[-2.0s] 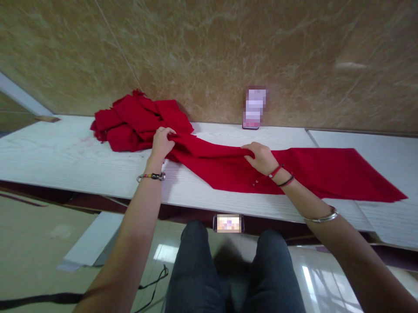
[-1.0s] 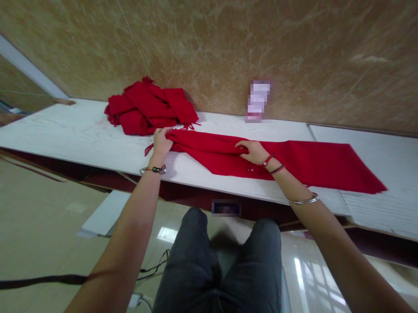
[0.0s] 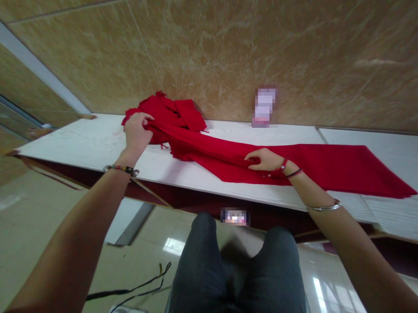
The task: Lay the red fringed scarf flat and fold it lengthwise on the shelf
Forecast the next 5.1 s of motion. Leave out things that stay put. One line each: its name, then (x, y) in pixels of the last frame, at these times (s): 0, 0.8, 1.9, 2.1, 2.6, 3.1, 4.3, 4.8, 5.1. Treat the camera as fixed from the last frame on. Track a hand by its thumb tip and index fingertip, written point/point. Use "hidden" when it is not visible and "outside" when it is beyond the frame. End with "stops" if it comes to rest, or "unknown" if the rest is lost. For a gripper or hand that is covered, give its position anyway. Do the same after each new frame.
left hand: (149, 132)/(156, 123) (202, 156)/(201, 136) (143, 149)/(154, 140) (160, 155)/(167, 144) (167, 152)/(174, 145) (162, 153)/(168, 146) (149, 167)/(154, 167) (146, 170)/(151, 173) (145, 162)/(150, 164)
right hand: (248, 167)/(243, 163) (245, 165)/(247, 164) (246, 170)/(246, 169) (244, 171)/(238, 170) (242, 176)/(231, 175) (245, 171)/(232, 170) (250, 174)/(236, 173) (251, 177)/(238, 177) (250, 176)/(237, 176)

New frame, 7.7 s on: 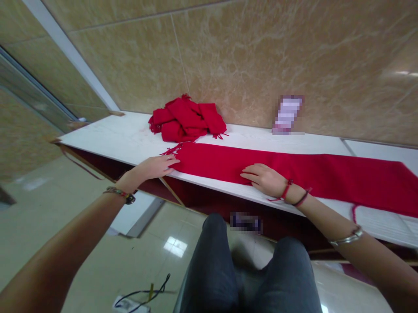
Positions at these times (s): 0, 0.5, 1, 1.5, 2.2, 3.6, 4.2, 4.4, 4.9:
red fringed scarf: (280, 171) (279, 172) (279, 172) (279, 172) (278, 172) (275, 172) (270, 170) stops
left hand: (172, 168)/(179, 165) (170, 162)/(180, 161) (170, 165)/(176, 160) (168, 165)/(175, 166) (198, 159)/(202, 152) unknown
right hand: (251, 180)/(240, 178) (244, 173)/(230, 170) (244, 180)/(231, 180) (245, 177)/(233, 177) (243, 182)/(231, 180) (259, 194)/(248, 184) (288, 179)/(284, 167) (296, 181)/(292, 168) (284, 178)/(285, 162)

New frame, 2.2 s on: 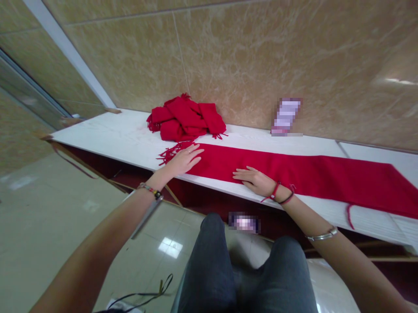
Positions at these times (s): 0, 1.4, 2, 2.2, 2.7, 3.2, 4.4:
red fringed scarf: (277, 173) (273, 172) (268, 170) (267, 171) stops
right hand: (242, 182)/(231, 180) (258, 194)/(247, 184) (286, 180)/(282, 168) (293, 182)/(290, 169) (282, 178)/(283, 163) (304, 187)/(296, 175) (290, 168)/(295, 160)

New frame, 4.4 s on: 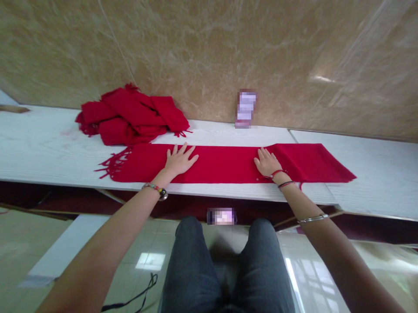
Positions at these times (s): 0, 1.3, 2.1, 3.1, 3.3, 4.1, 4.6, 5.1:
red fringed scarf: (233, 164) (233, 164) (232, 163) (242, 165) (242, 167) (238, 165) (248, 164) (253, 165)
left hand: (197, 155)/(193, 146) (193, 154)/(191, 145) (194, 154)/(192, 146) (139, 152)/(140, 144) (122, 153)/(121, 154) (181, 157)/(182, 148) (186, 154)/(186, 145) (181, 145)/(184, 140)
right hand: (255, 159)/(258, 151) (293, 157)/(288, 147) (243, 156)/(241, 146) (235, 158)/(232, 151) (238, 159)/(235, 151) (301, 158)/(300, 151) (325, 160)/(324, 153) (266, 142)/(262, 137)

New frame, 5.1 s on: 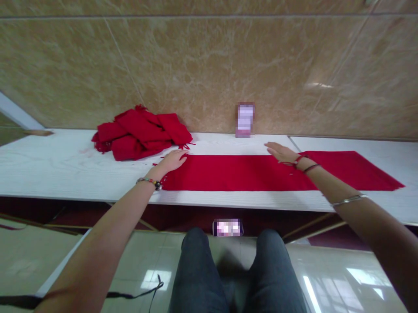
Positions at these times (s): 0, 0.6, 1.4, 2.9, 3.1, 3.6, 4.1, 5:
left hand: (186, 158)/(189, 152) (188, 156)/(184, 155) (165, 173)/(169, 170) (154, 185)/(165, 184) (132, 180)/(141, 182) (129, 184)/(141, 185) (147, 187)/(155, 190) (155, 171)/(155, 165)
right hand: (267, 150)/(263, 146) (200, 164)/(199, 155) (203, 164)/(201, 157) stops

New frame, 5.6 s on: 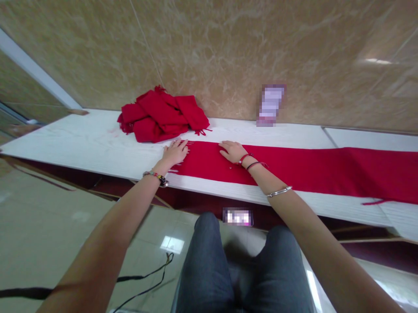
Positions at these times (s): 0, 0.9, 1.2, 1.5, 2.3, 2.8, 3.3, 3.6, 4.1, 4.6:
left hand: (186, 148)/(186, 141) (214, 149)/(213, 142) (212, 149)/(215, 144) (218, 152)/(223, 149) (227, 180)/(226, 173) (224, 176)/(224, 175) (227, 177)/(231, 177) (229, 173)/(229, 173) (229, 177)/(227, 179) (228, 180)/(229, 182)
right hand: (220, 151)/(218, 145) (256, 151)/(252, 144) (246, 169)/(239, 164) (240, 185)/(235, 175) (255, 183)/(236, 177) (247, 182)/(240, 181) (245, 182)/(241, 182) (246, 180)/(241, 180) (245, 181)/(242, 186) (246, 182)/(243, 187)

